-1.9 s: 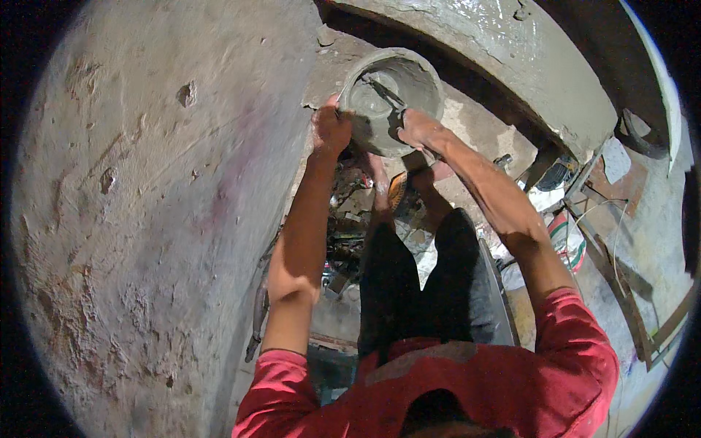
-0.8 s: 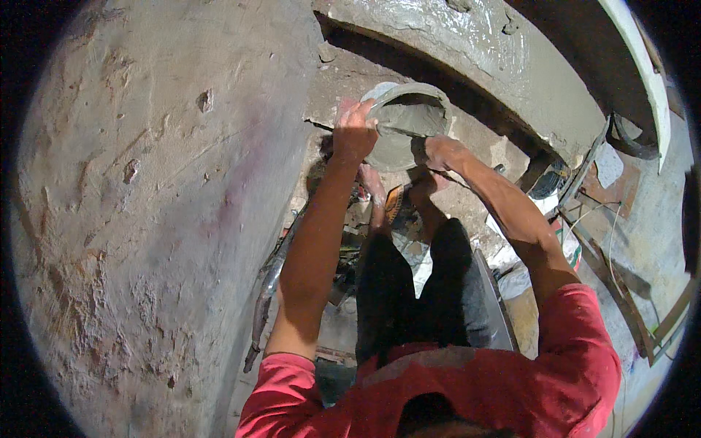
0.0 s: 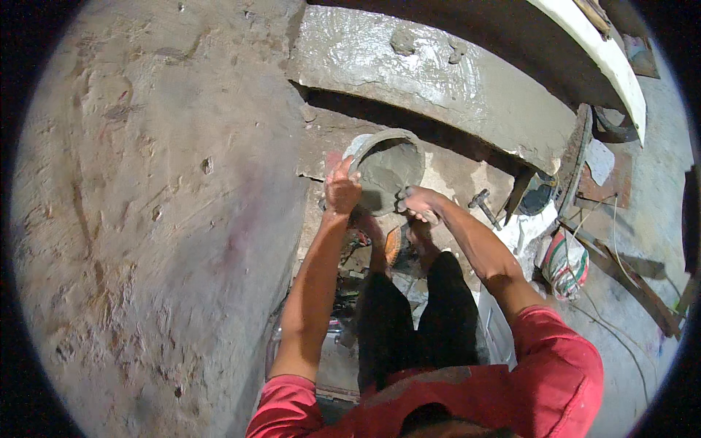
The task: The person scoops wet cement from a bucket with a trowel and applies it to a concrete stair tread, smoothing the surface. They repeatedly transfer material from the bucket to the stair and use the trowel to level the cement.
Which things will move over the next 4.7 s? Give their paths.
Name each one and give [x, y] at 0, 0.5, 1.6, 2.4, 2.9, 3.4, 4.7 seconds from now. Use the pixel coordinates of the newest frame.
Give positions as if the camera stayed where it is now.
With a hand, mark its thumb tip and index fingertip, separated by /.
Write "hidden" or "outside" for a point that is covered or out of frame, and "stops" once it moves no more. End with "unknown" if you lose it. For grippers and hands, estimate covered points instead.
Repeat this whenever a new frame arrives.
cement bucket: [388, 171] [380, 169] [356, 156] [353, 154] [356, 155] [359, 157] [363, 159]
wooden-handled trowel: [389, 188] [426, 151] [405, 88] [349, 180] [366, 159] [360, 172] [370, 175]
left hand: [356, 175]/[351, 157] [352, 188]/[339, 175] [333, 179]/[323, 171] [317, 164]/[309, 150] [322, 163]/[318, 151] [327, 161]/[323, 146] [330, 161]/[324, 149]
right hand: [402, 208]/[407, 210] [436, 199]/[441, 187] [393, 123]/[409, 123] [369, 199]/[374, 200] [364, 189]/[371, 191] [360, 202]/[369, 204] [376, 181]/[365, 187]

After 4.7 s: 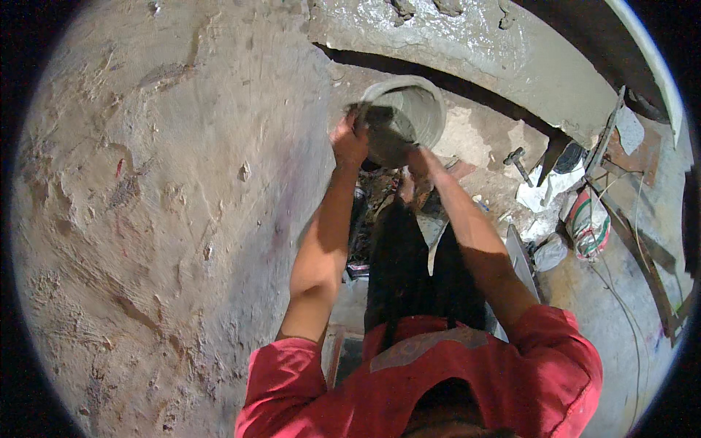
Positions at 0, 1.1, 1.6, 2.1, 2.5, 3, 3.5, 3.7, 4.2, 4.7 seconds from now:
cement bucket: [402, 119] [397, 114] [397, 114] [395, 114] [402, 119] [409, 116] [419, 121] [417, 119] [417, 116] [392, 117]
wooden-handled trowel: [407, 134] [457, 50] [418, 124] [381, 131] [389, 130] [407, 116] [412, 134] [421, 111] [400, 142] [536, 117]
left hand: [366, 123]/[359, 110] [367, 135]/[356, 127] [362, 133]/[348, 125] [358, 134]/[351, 124] [364, 135]/[355, 120] [378, 120]/[369, 106] [386, 125]/[383, 104] [381, 123]/[379, 104] [385, 121]/[380, 104] [363, 143]/[347, 139]
right hand: [415, 141]/[403, 145] [442, 80]/[454, 76] [442, 159]/[455, 154] [410, 147]/[416, 146] [419, 158]/[420, 156] [429, 133]/[429, 121] [419, 151]/[423, 162] [426, 144]/[432, 148] [412, 150]/[413, 165] [511, 184]/[512, 175]

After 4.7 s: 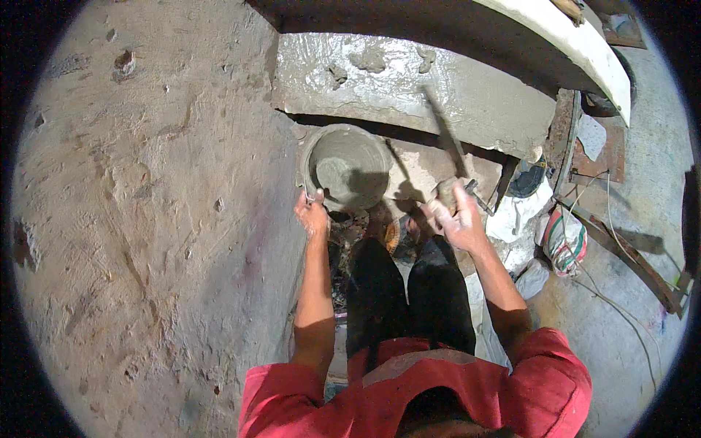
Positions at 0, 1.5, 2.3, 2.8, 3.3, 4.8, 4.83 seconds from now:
cement bucket: [346, 168] [452, 356] [426, 341] [468, 380] [486, 436] [330, 195] [331, 187]
wooden-handled trowel: [449, 140] [552, 171] [564, 196] [596, 288] [545, 290] [487, 187] [483, 185]
left hand: [322, 191]/[310, 189] [240, 302]/[275, 292] [147, 328]/[192, 284] [106, 399]/[161, 364] outside/[294, 424] [290, 206]/[295, 202] [291, 202]/[297, 198]
right hand: [434, 203]/[437, 196] [592, 203]/[603, 181] [571, 231]/[578, 211] [605, 306]/[591, 315] [563, 317]/[575, 300] [480, 223]/[480, 216] [478, 223]/[478, 218]

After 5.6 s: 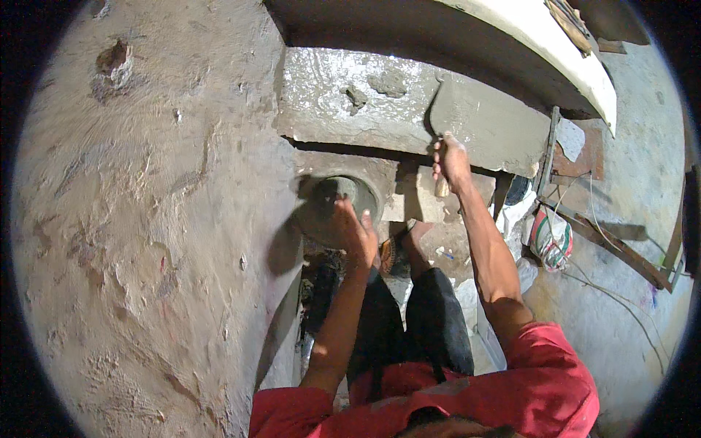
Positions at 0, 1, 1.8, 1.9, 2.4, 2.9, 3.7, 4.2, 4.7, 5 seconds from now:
wooden-handled trowel: [449, 116] [358, 113] [332, 116] [328, 103] [323, 76] [322, 95] [334, 65] [316, 114] [317, 101] [318, 125]
left hand: [362, 211]/[340, 197] [335, 170]/[324, 143] [322, 164]/[307, 141] [321, 166]/[306, 141] [320, 173]/[307, 141] [322, 170]/[308, 142] [314, 160]/[300, 137] [311, 163]/[302, 136] [316, 162]/[302, 135] [324, 180]/[306, 155]
right hand: [447, 133]/[437, 148] [364, 135]/[364, 156] [360, 128]/[375, 123] [356, 114]/[371, 110] [347, 101]/[363, 103] [355, 104]/[372, 99] [350, 84]/[368, 92] [347, 127]/[362, 126] [340, 113]/[355, 114] [348, 133]/[362, 124]

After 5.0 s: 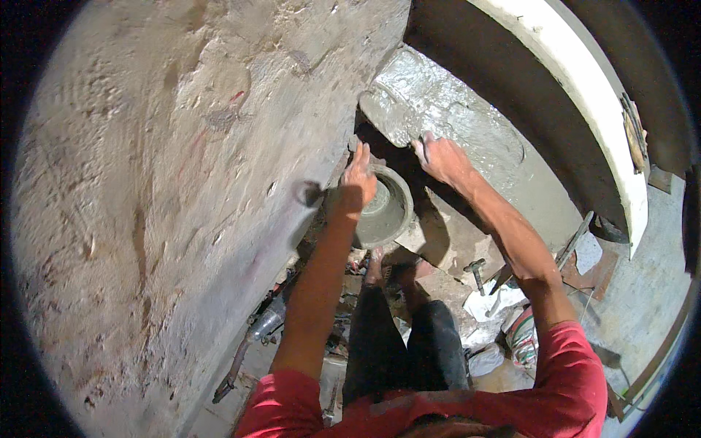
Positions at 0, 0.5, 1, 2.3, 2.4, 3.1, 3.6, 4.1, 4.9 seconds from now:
wooden-handled trowel: [392, 122] [399, 135] [386, 132] [517, 174] [491, 146] [459, 156] [373, 118] [374, 112] [462, 156]
left hand: [370, 173]/[366, 143] [372, 181]/[361, 152] [379, 189]/[368, 161] [366, 189]/[355, 164] [375, 178]/[364, 159] [362, 158]/[365, 153] [343, 173]/[350, 169] [332, 182]/[342, 174] [341, 167]/[348, 163]
right hand: [415, 141]/[429, 143] [418, 155]/[429, 161] [407, 156]/[421, 158] [509, 184]/[497, 197] [488, 162]/[479, 178] [455, 182]/[458, 194] [364, 140]/[371, 150] [360, 133]/[370, 145] [449, 172]/[446, 184]

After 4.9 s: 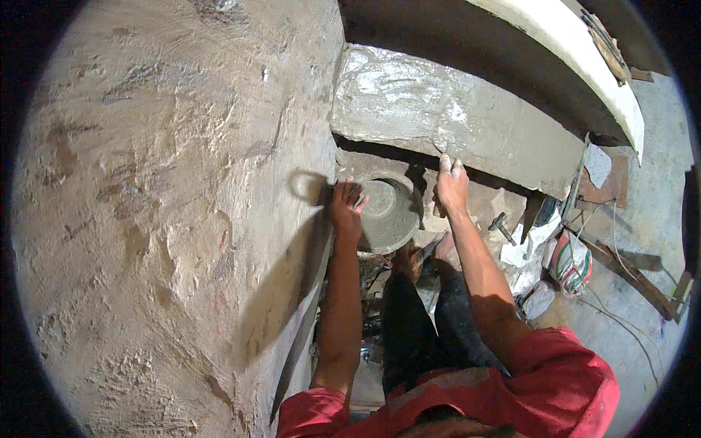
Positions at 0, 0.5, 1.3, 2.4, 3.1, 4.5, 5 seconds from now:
wooden-handled trowel: [449, 131] [409, 107] [384, 79] [489, 128] [414, 134] [365, 163] [441, 164]
left hand: [339, 186]/[343, 178] [348, 158]/[364, 145] [347, 155]/[367, 145] [351, 155]/[369, 144] [345, 169]/[364, 158] [323, 199]/[335, 187] [329, 200]/[337, 190]
right hand: [443, 152]/[444, 164] [393, 134]/[395, 133] [377, 98]/[383, 108] [471, 158]/[472, 161] [419, 177]/[427, 176] [389, 199]/[397, 184] [461, 192]/[467, 181]

